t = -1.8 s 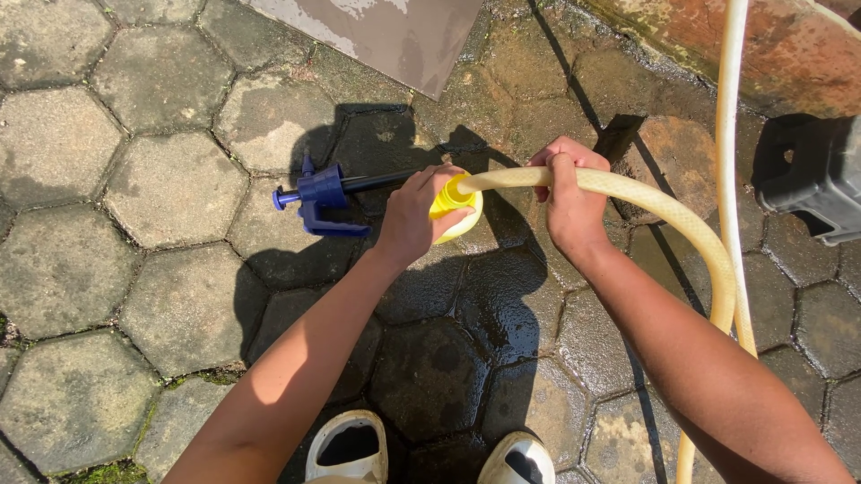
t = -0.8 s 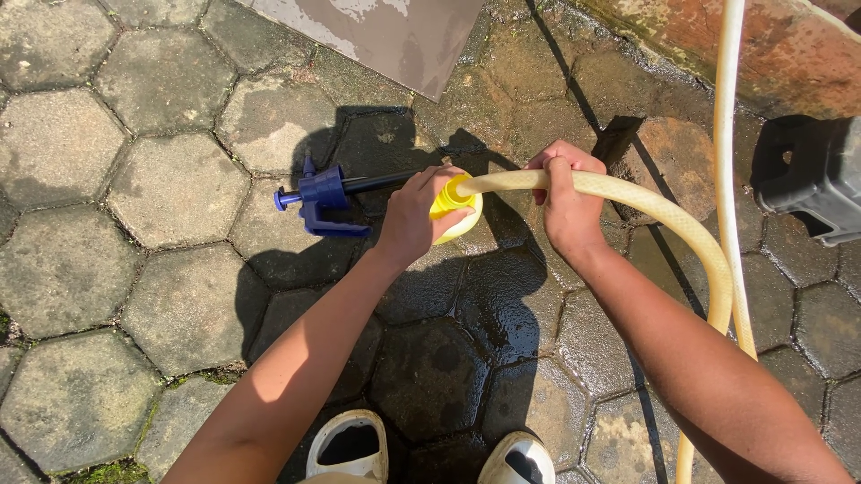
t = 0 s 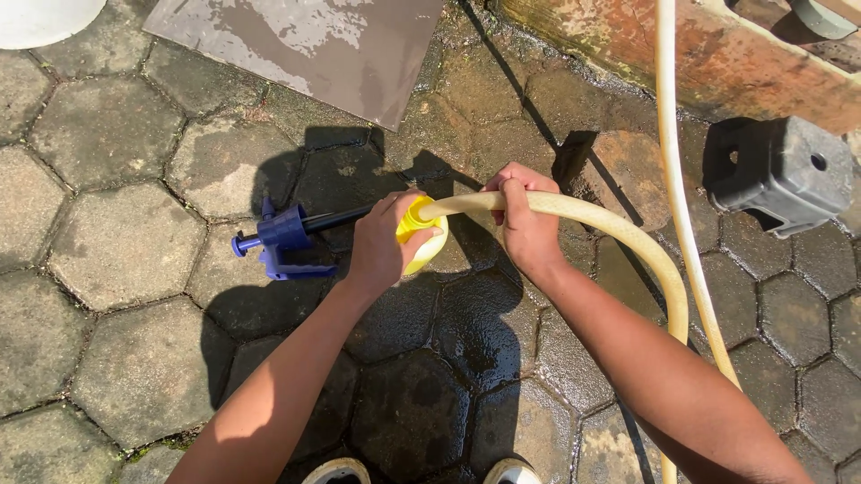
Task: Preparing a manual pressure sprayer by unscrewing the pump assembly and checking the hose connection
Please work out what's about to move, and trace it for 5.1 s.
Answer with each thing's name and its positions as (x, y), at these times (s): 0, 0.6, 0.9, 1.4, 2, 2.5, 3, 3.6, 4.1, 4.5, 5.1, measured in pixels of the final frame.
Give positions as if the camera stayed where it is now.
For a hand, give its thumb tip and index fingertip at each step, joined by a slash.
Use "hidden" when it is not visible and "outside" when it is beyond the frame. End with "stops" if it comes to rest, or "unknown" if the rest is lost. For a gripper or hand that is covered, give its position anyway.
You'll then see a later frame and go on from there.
yellow sprayer bottle: (422, 234) (485, 166) (503, 172) (498, 181) (481, 193) (494, 188) (502, 191) (490, 177) stops
pale yellow garden hose: (600, 219) (649, 166) (680, 167) (681, 180) (686, 181) (678, 187) (674, 199) (668, 201) (655, 225) (663, 224) (675, 219)
left hand: (435, 230)/(424, 199) (497, 174)/(487, 139) (512, 178)/(503, 144) (505, 187)/(496, 144) (471, 176)/(473, 147) (481, 177)/(485, 151) (511, 166)/(515, 130) (525, 198)/(523, 187) (533, 159)/(537, 182) (543, 158)/(545, 174) (561, 149)/(560, 161)
right hand: (500, 180)/(483, 198) (564, 127)/(545, 146) (590, 129)/(572, 144) (591, 133)/(572, 148) (592, 137)/(576, 152) (583, 137)/(573, 154) (574, 145)/(566, 162) (578, 145)/(559, 157) (570, 165)/(553, 171) (584, 162)/(564, 169) (588, 156)/(568, 164)

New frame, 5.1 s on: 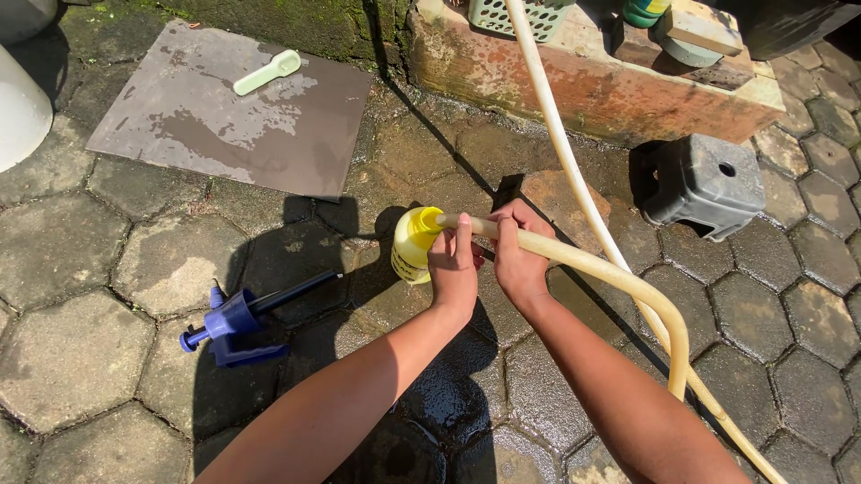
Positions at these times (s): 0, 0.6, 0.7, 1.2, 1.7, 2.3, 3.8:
left hand: (471, 215)/(478, 223) (475, 214)/(463, 221) (475, 215)/(456, 222) (476, 215)/(452, 224) (475, 218)/(453, 222) (470, 226)/(461, 228) (467, 228)/(468, 237)

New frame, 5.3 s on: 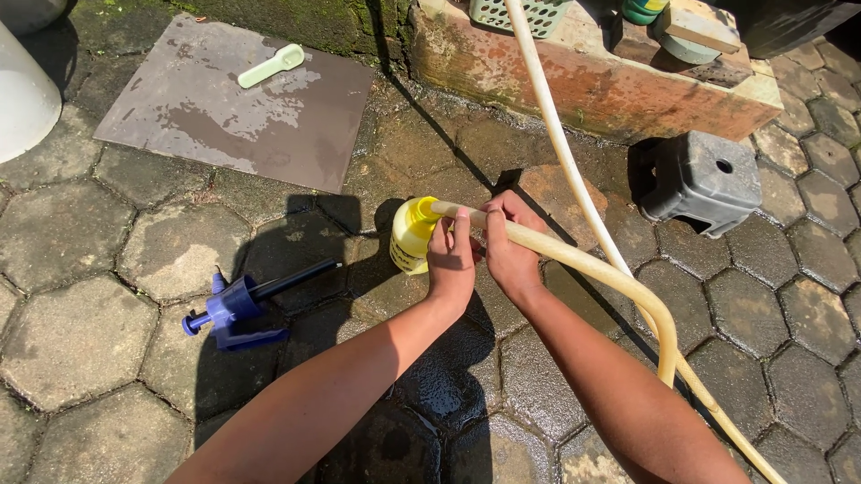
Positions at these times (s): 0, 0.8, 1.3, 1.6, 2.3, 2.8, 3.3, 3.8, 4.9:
pale yellow garden hose: (576, 259) (579, 255) (577, 259) (580, 262) (581, 259) (581, 237) (572, 218) (572, 198) (571, 193)
left hand: (470, 208)/(464, 210) (466, 203)/(461, 209) (462, 207)/(454, 215) (469, 206)/(453, 215) (468, 215)/(450, 220) (476, 209)/(458, 205) (463, 209)/(465, 210) (486, 222)/(472, 205) (500, 237)/(487, 219)
right hand: (490, 207)/(476, 215) (492, 205)/(478, 212) (486, 210)/(473, 219) (490, 211)/(477, 219) (492, 209)/(479, 217) (499, 191)/(485, 202) (492, 177)/(482, 193) (498, 167)/(489, 187) (496, 161)/(490, 175)

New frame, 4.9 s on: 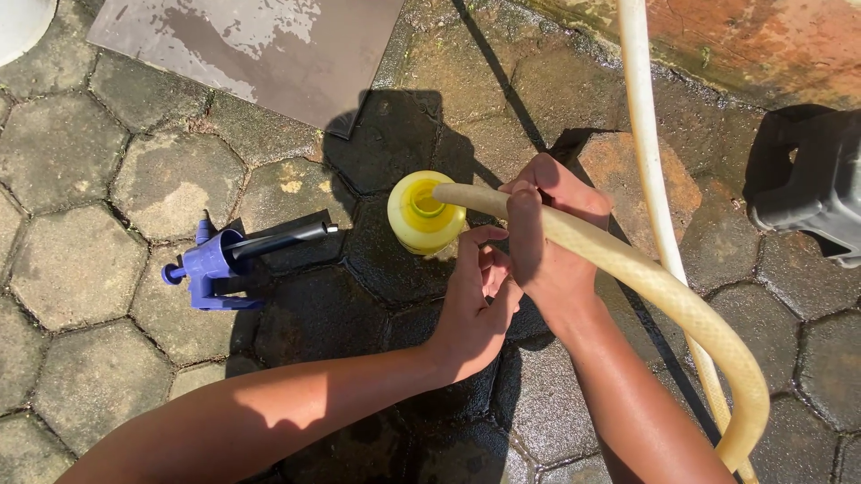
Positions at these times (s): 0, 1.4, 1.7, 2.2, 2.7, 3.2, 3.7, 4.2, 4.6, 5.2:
pale yellow garden hose: (627, 263) (615, 264) (618, 265) (617, 264) (618, 266) (605, 266) (593, 263) (593, 254) (595, 255) (600, 298)
left hand: (517, 271)/(507, 238) (508, 240)/(499, 216) (511, 242)/(499, 208) (516, 244)/(501, 210) (511, 251)/(501, 215) (506, 251)/(497, 221) (503, 248)/(491, 228) (498, 250)/(489, 213) (486, 266)/(478, 214) (494, 240)/(502, 226)
right hand: (520, 183)/(507, 201) (508, 189)/(494, 213) (508, 185)/(501, 217) (511, 189)/(500, 218) (515, 188)/(505, 219) (506, 186)/(493, 215) (494, 188)/(483, 213) (498, 181)/(486, 207) (501, 182)/(485, 209) (506, 206)/(495, 232)

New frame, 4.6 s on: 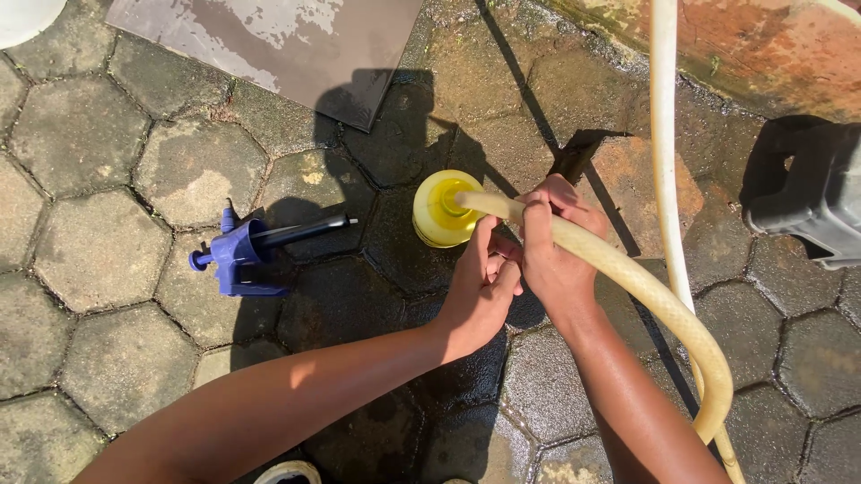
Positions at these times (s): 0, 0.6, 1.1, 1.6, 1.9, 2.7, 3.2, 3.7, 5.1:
pale yellow garden hose: (615, 263) (619, 304) (660, 302) (640, 303) (636, 315) (590, 324) (552, 296) (641, 348) (784, 300)
left hand: (510, 268)/(502, 217) (521, 246)/(524, 230) (558, 219)/(565, 241) (541, 206)/(555, 231) (534, 222)/(546, 240) (518, 244)/(528, 265) (531, 246)/(535, 268) (551, 218)/(538, 246) (637, 90)/(631, 137)
right hand: (535, 195)/(517, 219) (540, 219)/(529, 241) (558, 219)/(543, 238) (556, 224)/(539, 224) (566, 220)/(556, 211) (553, 261)/(514, 282) (574, 238)/(551, 336) (614, 202)/(609, 239) unknown

